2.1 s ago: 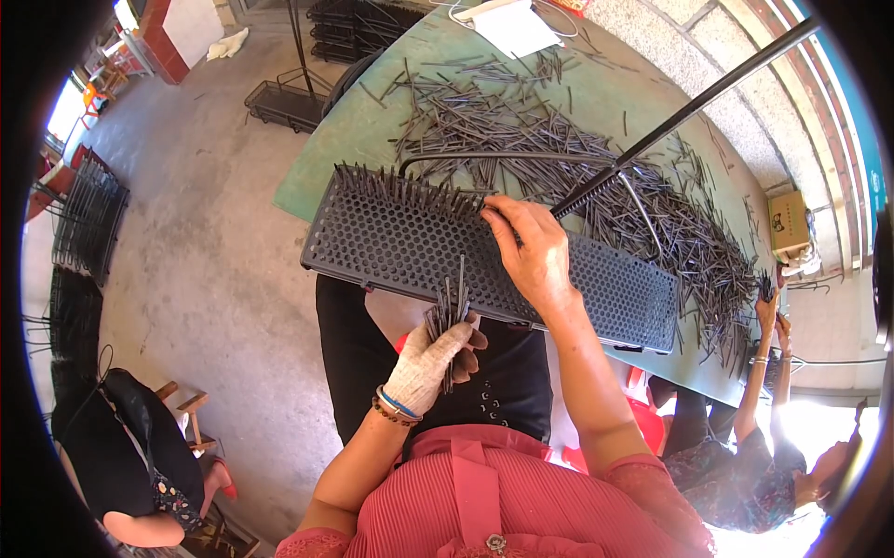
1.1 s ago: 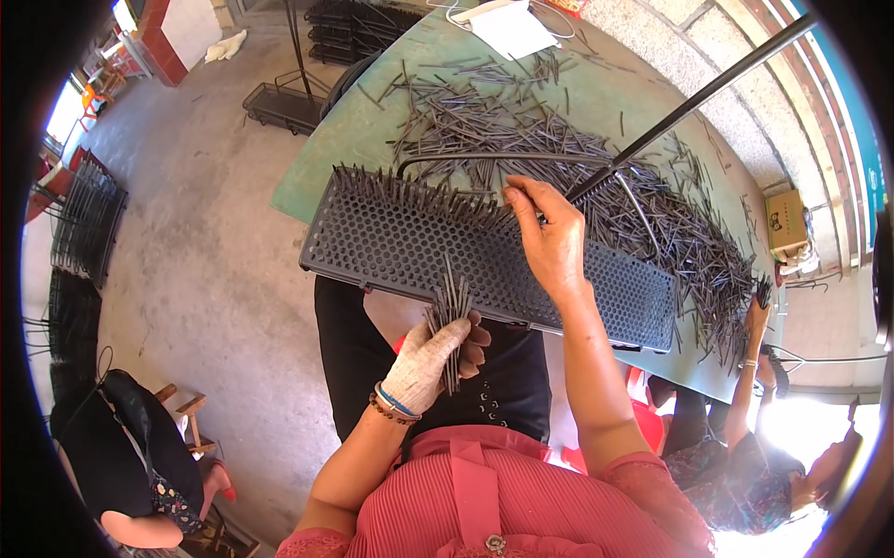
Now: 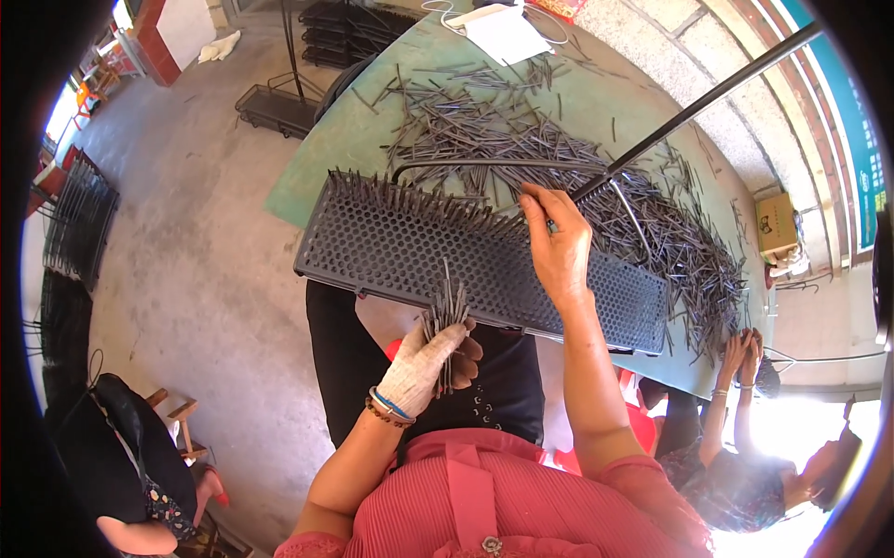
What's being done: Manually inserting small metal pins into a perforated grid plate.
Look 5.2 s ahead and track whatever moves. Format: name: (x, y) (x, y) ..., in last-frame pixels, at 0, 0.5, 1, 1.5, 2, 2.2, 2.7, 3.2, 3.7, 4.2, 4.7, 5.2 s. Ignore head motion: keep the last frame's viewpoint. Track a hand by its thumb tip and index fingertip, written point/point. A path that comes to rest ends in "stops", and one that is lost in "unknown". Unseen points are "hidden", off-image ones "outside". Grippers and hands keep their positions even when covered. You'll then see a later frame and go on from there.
bundle of thin dark pins: (446, 326) (449, 327) (448, 326) (450, 326) (450, 326) (447, 325) (420, 321) (403, 315) (394, 311) (372, 307) (353, 284) (342, 289)
left hand: (458, 325)/(467, 330) (460, 329)/(470, 333) (462, 332)/(468, 330) (461, 329)/(468, 329) (462, 327)/(470, 329) (459, 328)/(464, 331) (442, 328)/(447, 324) (413, 314)/(430, 313) (403, 313)/(423, 313) (382, 303)/(403, 302) (366, 290)/(383, 288) (355, 291)/(370, 289)
right hand: (528, 200)/(529, 188) (505, 217)/(509, 198) (478, 227)/(483, 215) (504, 211)/(512, 191) (491, 223)/(494, 204) (490, 226)/(494, 207) (422, 257)/(417, 259) (340, 160)/(342, 137) (335, 180)/(332, 165) (339, 187)/(338, 172) (354, 227)/(352, 231) (358, 167)/(363, 155)

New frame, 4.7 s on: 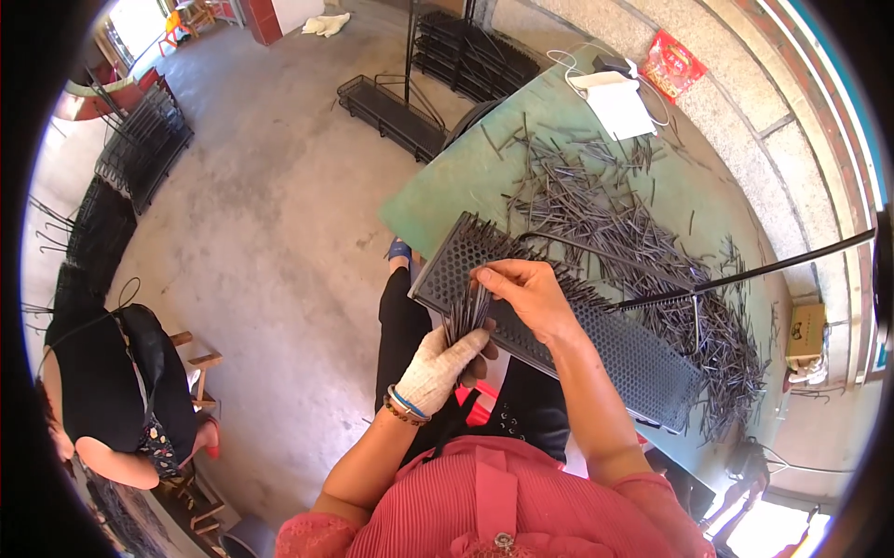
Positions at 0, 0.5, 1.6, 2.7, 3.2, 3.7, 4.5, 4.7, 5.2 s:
bundle of thin dark pins: (467, 321) (452, 321) (441, 303) (452, 308) (459, 332) (449, 320) (432, 317) stops
left hand: (481, 331)/(490, 331) (466, 327)/(475, 327) (460, 308)/(466, 309) (473, 316)/(481, 314) (472, 332)/(484, 335) (463, 326)/(474, 331) (447, 320)/(459, 323) (445, 319)/(455, 325) (449, 321)/(455, 329)
right hand: (482, 272)/(473, 273) (496, 219)/(501, 208) (492, 216)/(494, 202) (492, 250)/(488, 242) (504, 223)/(505, 211) (480, 267)/(482, 253) (477, 209)/(479, 201) (477, 210)/(479, 203) (470, 221)/(474, 212)

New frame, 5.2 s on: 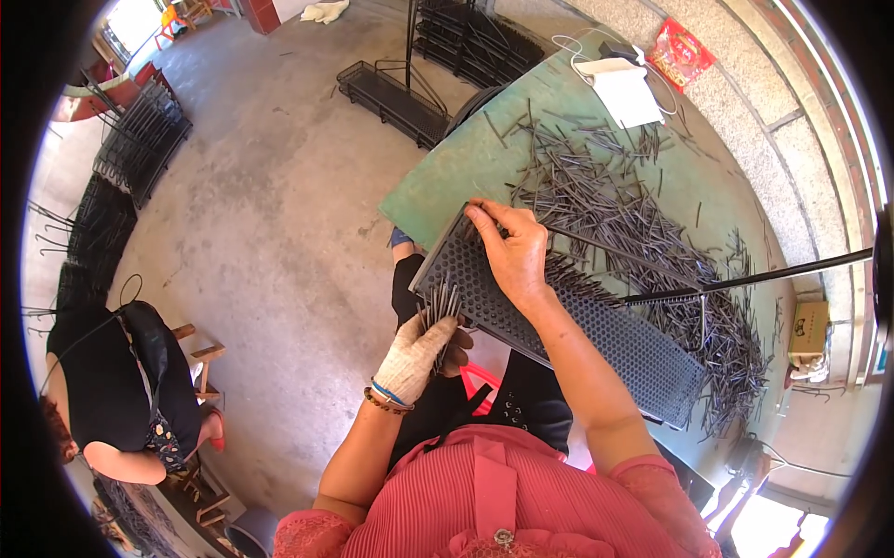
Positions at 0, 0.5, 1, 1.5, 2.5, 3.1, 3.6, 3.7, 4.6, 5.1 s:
bundle of thin dark pins: (440, 314) (445, 315) (446, 317) (441, 313) (451, 315) (447, 317) (461, 308) (467, 313) (484, 334) (482, 334)
left hand: (451, 317)/(457, 325) (457, 322)/(463, 327) (458, 325)/(466, 330) (449, 317)/(461, 322) (458, 323)/(469, 328) (461, 329)/(467, 327) (471, 321)/(485, 323) (478, 325)/(491, 327) (496, 347)/(509, 347) (494, 348)/(505, 347)
right hand: (472, 214)/(477, 205) (466, 226)/(464, 202) (466, 227)/(459, 205) (473, 237)/(469, 217) (531, 228)/(537, 217) (513, 242)/(518, 229) (488, 292)/(486, 280) (487, 298)/(483, 290) (539, 243)/(543, 230) (530, 250)/(536, 233)

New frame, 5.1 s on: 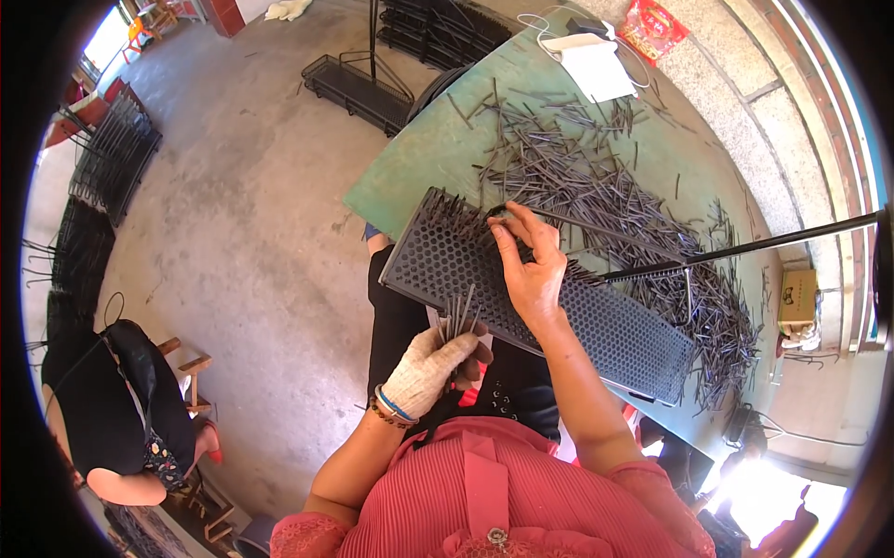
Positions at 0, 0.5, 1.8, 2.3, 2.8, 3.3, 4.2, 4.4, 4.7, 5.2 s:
bundle of thin dark pins: (457, 322) (459, 320) (430, 318) (435, 318) (439, 318) (439, 319) (439, 326) stops
left hand: (469, 336)/(482, 334) (473, 335)/(483, 332) (447, 321)/(467, 321) unknown
right hand: (500, 232)/(505, 214) (492, 237)/(491, 215) (482, 243)/(480, 230) (458, 211)/(467, 196) (459, 216)/(468, 206) (450, 223)/(451, 208) (485, 251)/(481, 240) (496, 220)/(500, 207) (480, 225)/(484, 207) (474, 231)/(477, 210)

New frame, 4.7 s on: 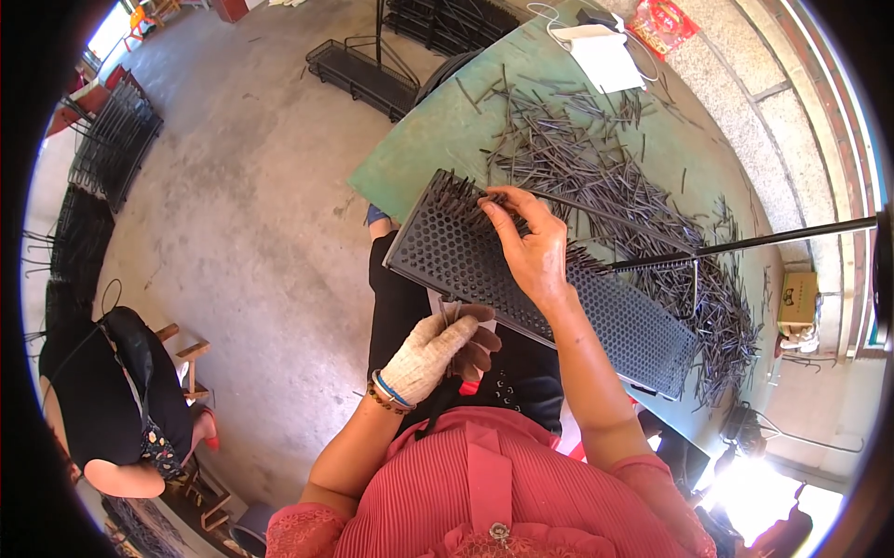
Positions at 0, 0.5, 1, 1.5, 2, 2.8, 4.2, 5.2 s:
bundle of thin dark pins: (448, 315) (447, 315) (447, 316) (445, 316) (440, 321) (461, 325) (483, 300) hidden
left hand: (471, 318)/(488, 318) (468, 318)/(486, 319) (468, 319)/(487, 320) (467, 321)/(484, 321) (461, 324)/(479, 321) (476, 325)/(493, 326) (480, 323)/(493, 316) (414, 211)/(411, 195)
right hand: (488, 209)/(494, 192) (483, 216)/(486, 194) (473, 220)/(472, 202) (483, 211)/(484, 193) (490, 225)/(501, 223) (511, 210)/(518, 206) (495, 273)/(487, 269) (517, 214)/(520, 203)

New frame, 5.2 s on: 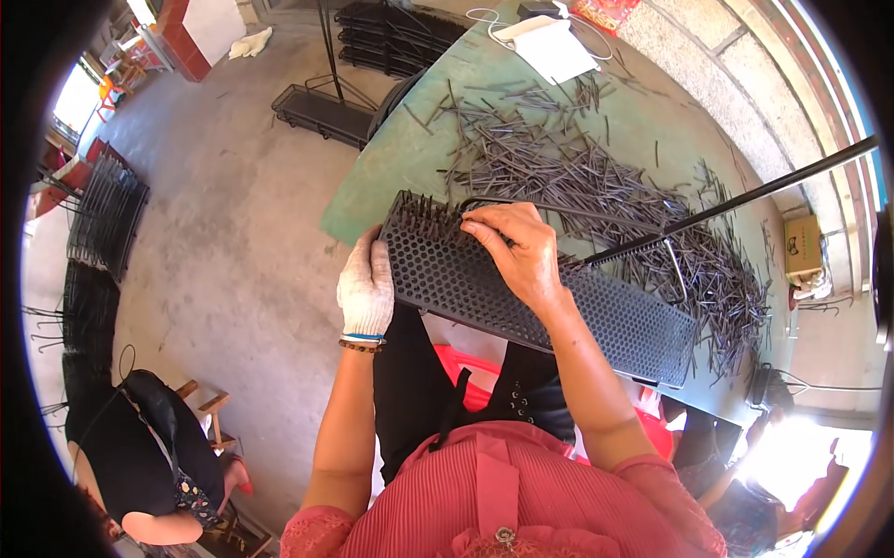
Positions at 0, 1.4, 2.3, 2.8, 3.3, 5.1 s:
black perforated metal tray with long handle: (534, 293) (538, 293) (541, 294) (536, 304) (552, 317) (540, 342)
left hand: (379, 244)/(377, 229) (383, 241)/(380, 228) (381, 240)/(376, 227) (357, 221)/(357, 211) (387, 236)/(382, 224) (565, 207)/(583, 176)
right hand: (470, 229)/(471, 218) (460, 236)/(464, 219) (450, 242)/(456, 228) (685, 340)/(689, 337) (685, 355)/(691, 353) (691, 366)/(699, 365)

